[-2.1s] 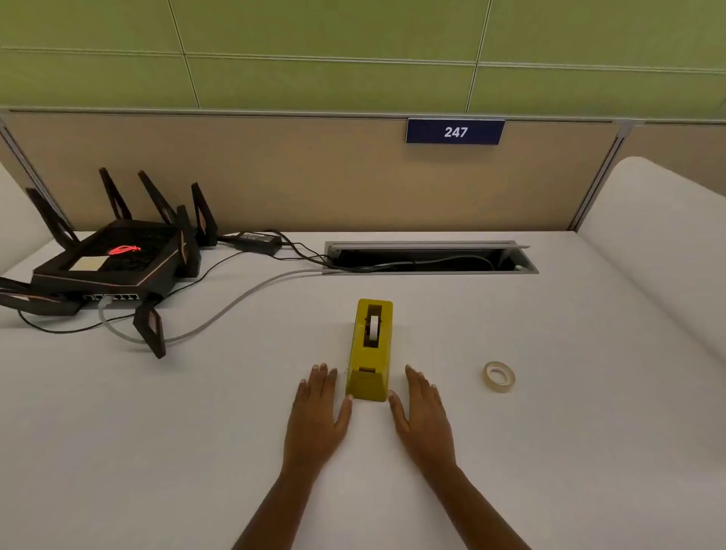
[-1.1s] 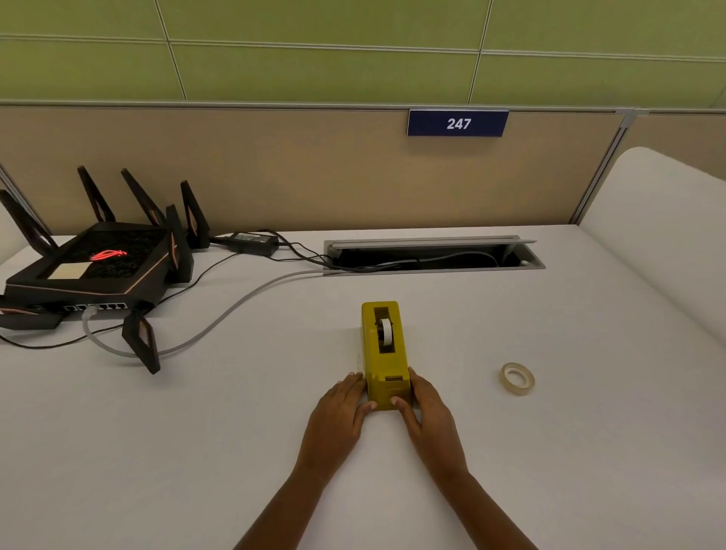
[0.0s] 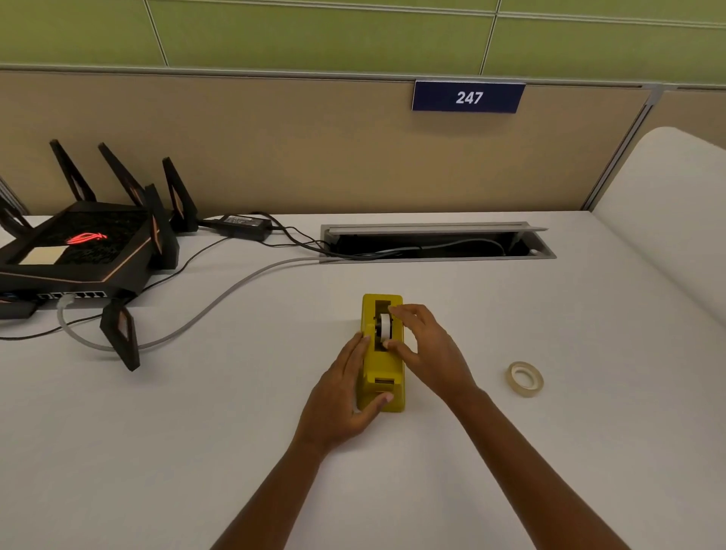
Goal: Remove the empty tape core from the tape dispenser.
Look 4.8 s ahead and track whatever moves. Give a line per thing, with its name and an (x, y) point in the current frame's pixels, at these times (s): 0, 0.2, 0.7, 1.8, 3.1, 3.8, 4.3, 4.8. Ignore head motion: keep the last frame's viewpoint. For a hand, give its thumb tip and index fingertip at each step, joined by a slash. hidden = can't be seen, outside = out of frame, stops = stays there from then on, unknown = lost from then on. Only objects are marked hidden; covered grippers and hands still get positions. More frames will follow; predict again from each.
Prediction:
white empty tape core: (386, 327) (385, 327) (381, 327) (380, 321) (259, 359) (232, 369) (259, 362) (292, 358)
left hand: (396, 395)/(369, 332) (398, 394)/(367, 325) (400, 393)/(367, 322) (399, 393)/(366, 324) (371, 360)/(358, 330) (282, 368)/(284, 344) (265, 365)/(251, 338) (303, 355)/(293, 329)
right hand: (386, 335)/(392, 303) (381, 337)/(389, 304) (379, 335)/(384, 306) (372, 333)/(386, 310) (380, 328)/(385, 303) (384, 327)/(386, 304) (387, 330)/(387, 306) (397, 331)/(400, 312)

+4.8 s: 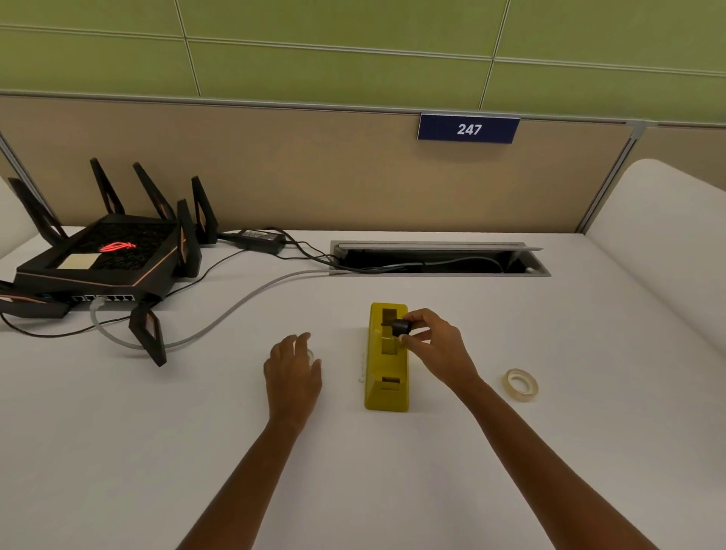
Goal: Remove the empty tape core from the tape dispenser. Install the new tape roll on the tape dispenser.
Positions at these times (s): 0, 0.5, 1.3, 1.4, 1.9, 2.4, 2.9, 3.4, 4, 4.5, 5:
black plastic spindle: (400, 328) (415, 337) (424, 347) (422, 347) (417, 348) (413, 355) (410, 358) (407, 361) (400, 330) (394, 317) (388, 319)
beige tape roll: (521, 384) (521, 384) (514, 383) (512, 384) (480, 372) (425, 359) (420, 359) (415, 362) (407, 330) (400, 317) (391, 320)
left hand: (315, 357)/(306, 333) (413, 331)/(417, 323) (424, 342)/(428, 336) (423, 342)/(427, 336) (416, 344)/(421, 335) (413, 352)/(415, 341) (408, 359)/(410, 341) (408, 362)/(409, 347) (367, 319)/(394, 322) (398, 391)/(355, 350) (402, 393)/(375, 358)
right hand: (402, 335)/(405, 318) (415, 346)/(410, 325) (529, 399)/(499, 357) (527, 398)/(496, 361) (471, 385)/(472, 352) (421, 374)/(423, 334) (419, 378)/(419, 328) (414, 379)/(411, 338) (397, 332)/(403, 321) (393, 317)/(398, 316) (384, 318)/(395, 317)

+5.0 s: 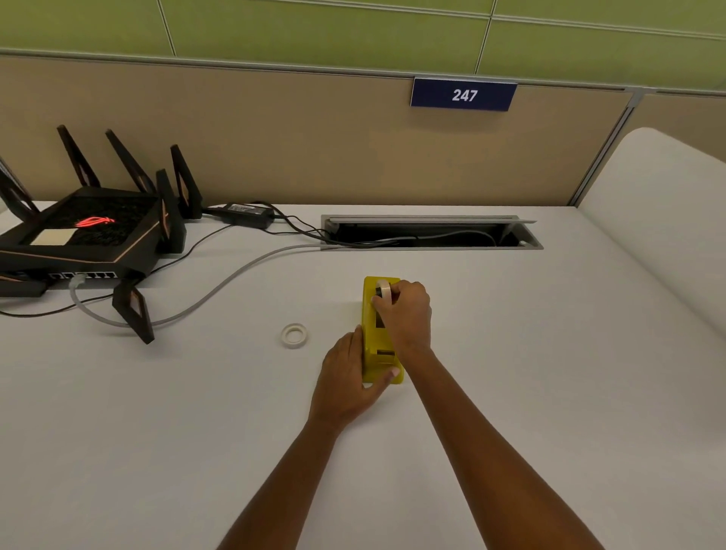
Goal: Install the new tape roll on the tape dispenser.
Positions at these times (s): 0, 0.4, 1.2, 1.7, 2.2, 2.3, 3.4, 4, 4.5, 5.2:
left hand: (397, 365)/(370, 332) (394, 362)/(370, 331) (395, 363)/(370, 331) (373, 344)/(361, 319) (390, 316)/(386, 276) (390, 316)/(385, 277) (389, 303)/(380, 276) stops
right hand: (378, 291)/(389, 290) (377, 294)/(390, 292) (379, 286)/(386, 279) (383, 304)/(387, 282) stops

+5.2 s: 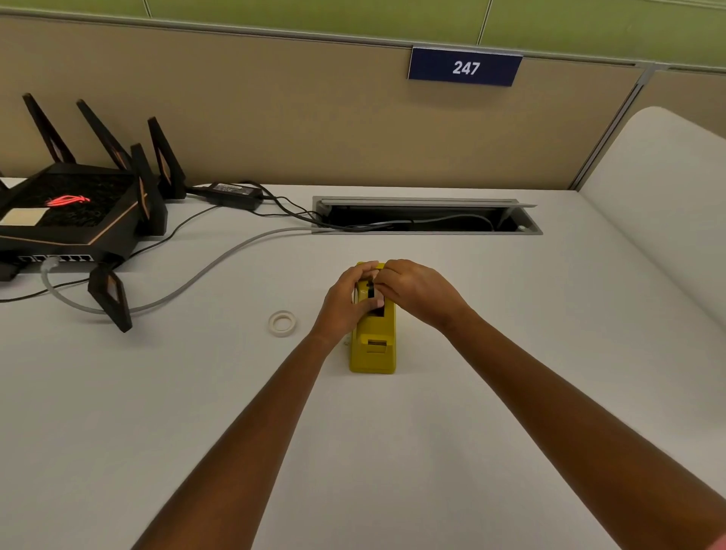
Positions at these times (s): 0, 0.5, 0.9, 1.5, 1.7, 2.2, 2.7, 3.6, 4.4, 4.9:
right hand: (380, 289)/(375, 275) (382, 284)/(378, 274) (382, 281)/(379, 277) (385, 284)/(378, 276) (384, 280)/(379, 276) (384, 282)/(379, 275) (398, 327)/(392, 299) (378, 283)/(378, 267) (383, 277)/(381, 272) (380, 283)/(378, 277)

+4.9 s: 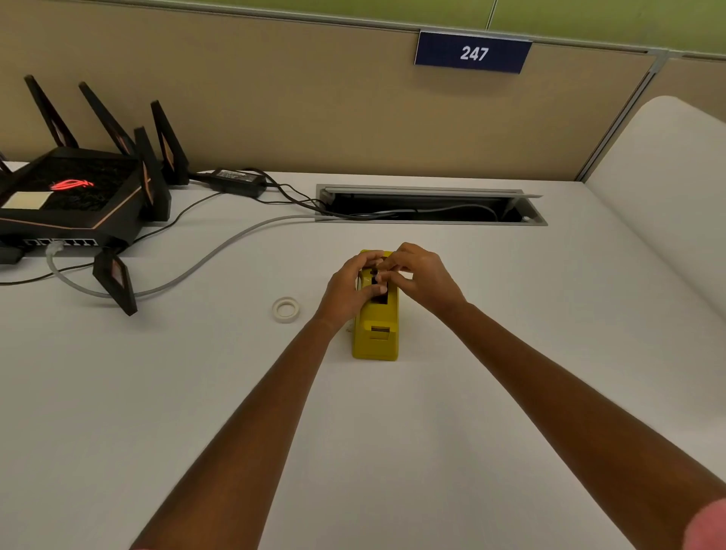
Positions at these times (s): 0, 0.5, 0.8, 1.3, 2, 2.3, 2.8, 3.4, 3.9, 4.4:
left hand: (386, 282)/(377, 253) (386, 283)/(375, 252) (386, 284)/(373, 249) (397, 350)/(362, 295) (394, 346)/(357, 298) stops
right hand: (384, 271)/(382, 265) (382, 262)/(384, 262) (384, 260)/(384, 262) (381, 264)/(380, 266) (381, 293)/(385, 294) (383, 294)/(386, 295) (380, 307)/(385, 305) (384, 326)/(385, 326) (378, 344)/(387, 338) (378, 337)/(388, 337)

